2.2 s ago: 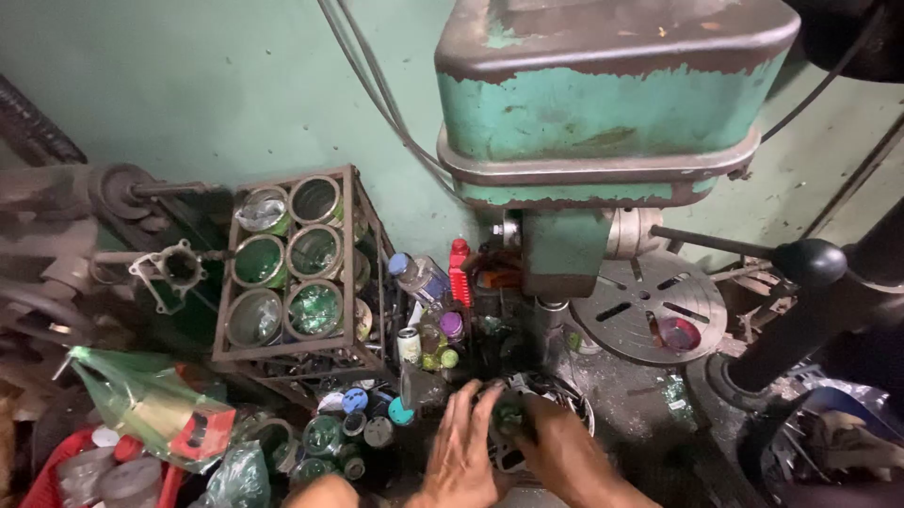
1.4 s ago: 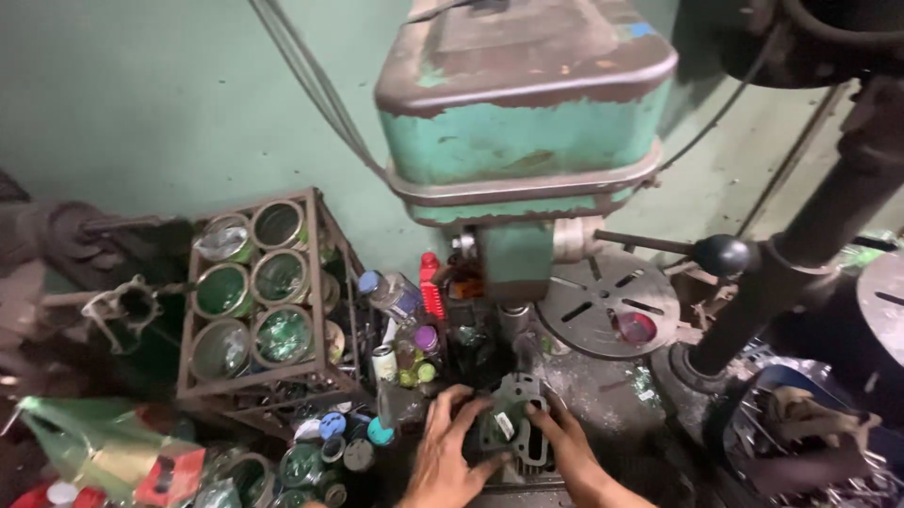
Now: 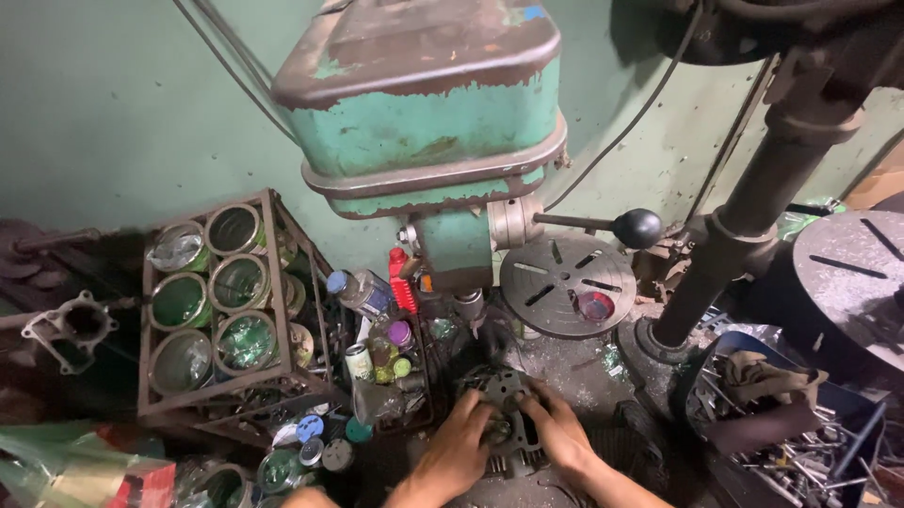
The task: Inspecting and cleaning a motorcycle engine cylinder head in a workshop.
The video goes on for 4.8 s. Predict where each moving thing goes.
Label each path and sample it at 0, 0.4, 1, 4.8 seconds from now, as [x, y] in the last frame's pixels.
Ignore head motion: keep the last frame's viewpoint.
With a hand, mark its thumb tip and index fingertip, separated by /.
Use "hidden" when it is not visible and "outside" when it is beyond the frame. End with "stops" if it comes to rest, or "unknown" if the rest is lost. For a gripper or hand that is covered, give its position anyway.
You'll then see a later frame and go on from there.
small part in green plastic wrapper: [496, 425] [493, 425] [492, 427] [205, 257]
left hand: [480, 445]/[495, 411] [491, 440]/[496, 410] [483, 442]/[490, 410] [205, 257]/[195, 260]

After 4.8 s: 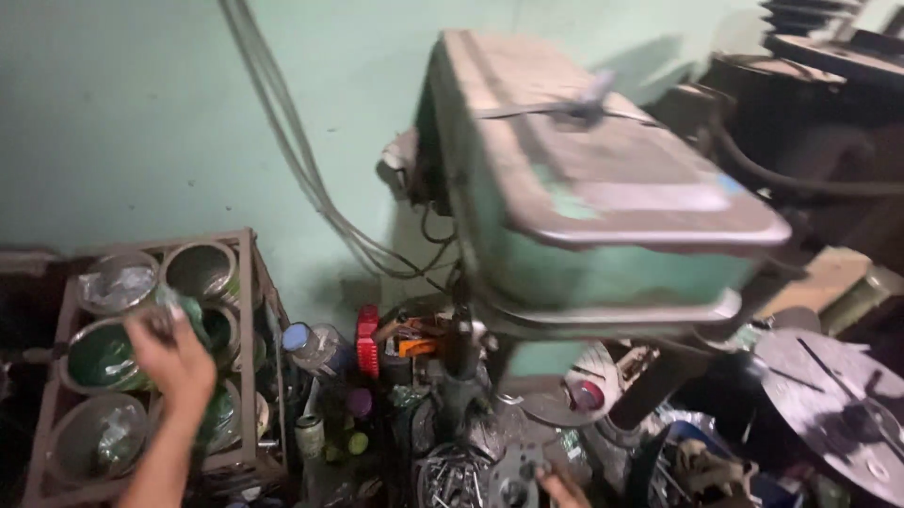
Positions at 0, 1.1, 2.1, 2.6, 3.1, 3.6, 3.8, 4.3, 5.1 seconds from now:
aluminium motorcycle cylinder head: hidden [589, 432] [634, 488] [630, 489] [624, 487] [619, 482] [614, 485] [599, 490] [579, 493]
small part in green plastic wrapper: [181, 313] [567, 467] [577, 482] [596, 487] [608, 490] [617, 486] outside [608, 506] [582, 501]
left hand: [182, 314]/[166, 316] [575, 497]/[571, 462] outside/[597, 503] outside/[611, 493] outside/[611, 499] outside/[620, 486] outside/[625, 483] outside/[606, 502] outside/[585, 488]

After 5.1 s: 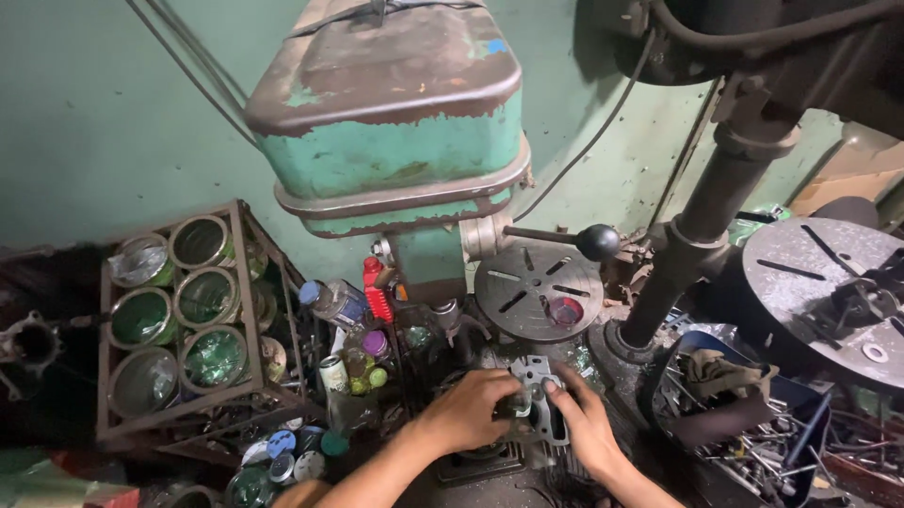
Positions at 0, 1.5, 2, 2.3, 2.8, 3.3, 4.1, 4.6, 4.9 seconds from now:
aluminium motorcycle cylinder head: [534, 402] hidden hidden hidden [523, 437] [522, 416] [410, 435] [311, 452] [334, 436]
left hand: [518, 430]/[522, 393] [200, 297]/[171, 281] [159, 288]/[117, 275] [175, 297]/[148, 277] [434, 459]/[429, 393] [528, 393]/[520, 384] unknown

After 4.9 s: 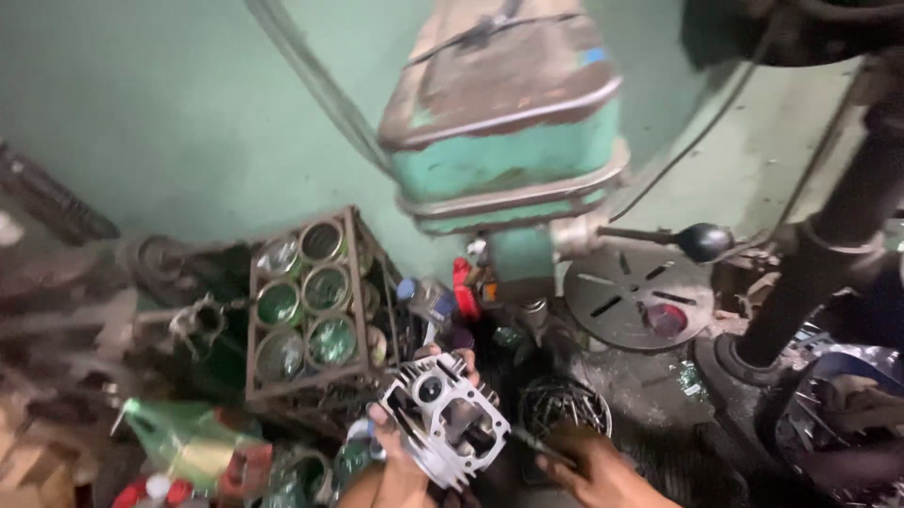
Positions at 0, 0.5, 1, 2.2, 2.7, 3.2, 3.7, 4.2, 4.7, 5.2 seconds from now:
aluminium motorcycle cylinder head: [442, 419] [480, 427] [481, 451] [470, 456] [503, 464] [539, 473] [576, 482] [621, 496] [615, 438] [579, 429]
thin metal scraper tool: [540, 447] [534, 496] [553, 500] [532, 502] outside outside hidden hidden hidden hidden
left hand: [372, 410]/[436, 350] [414, 466]/[476, 433] [453, 431]/[500, 428] [431, 471]/[484, 464] unknown
right hand: [544, 465]/[546, 445] outside/[556, 497] [550, 506]/[551, 501] outside/[529, 498] outside outside [605, 444]/[567, 488] [643, 448]/[590, 460] [656, 440]/[627, 421] [625, 432]/[618, 412]

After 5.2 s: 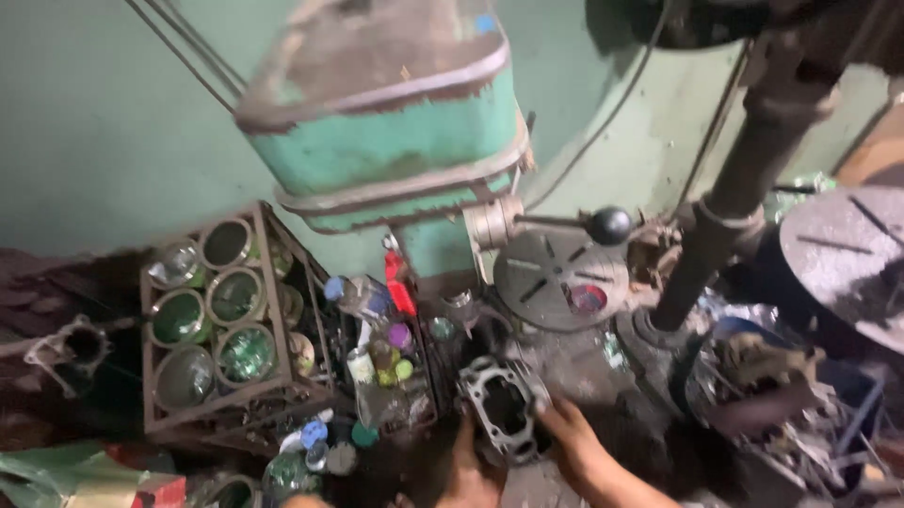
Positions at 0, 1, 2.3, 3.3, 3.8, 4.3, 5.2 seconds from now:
aluminium motorcycle cylinder head: [504, 406] [508, 382] [478, 360] stops
left hand: [475, 422]/[484, 402] [376, 226]/[374, 217] [442, 330]/[453, 339] [441, 321]/[458, 323] [442, 322]/[458, 324] [441, 321]/[460, 323] [446, 329]/[465, 338]
right hand: [544, 405]/[539, 386] [521, 382]/[532, 358] [485, 365]/[504, 325] [484, 364]/[502, 324] [484, 365]/[502, 322] [483, 364]/[501, 323] [485, 368]/[505, 335]

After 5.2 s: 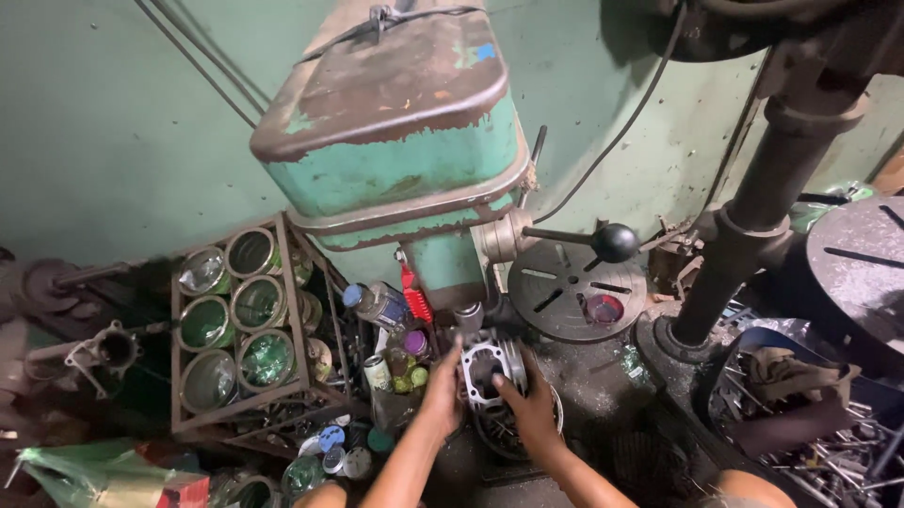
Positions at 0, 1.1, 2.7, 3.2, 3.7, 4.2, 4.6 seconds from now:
aluminium motorcycle cylinder head: [492, 371] [479, 440] [477, 456] [479, 457] [480, 459] [482, 461] [475, 446]
small dark abrasive pad: hidden [522, 447] [522, 452] [520, 443] [517, 448] [515, 450] [569, 453]
left hand: [458, 339]/[477, 348] [447, 425]/[474, 417] [441, 430]/[481, 426] unknown
right hand: [496, 379]/[517, 346] [515, 466]/[512, 439] [530, 474]/[521, 458] [530, 469]/[526, 429] [522, 473]/[520, 435] [520, 469]/[517, 434] [538, 463]/[542, 442]

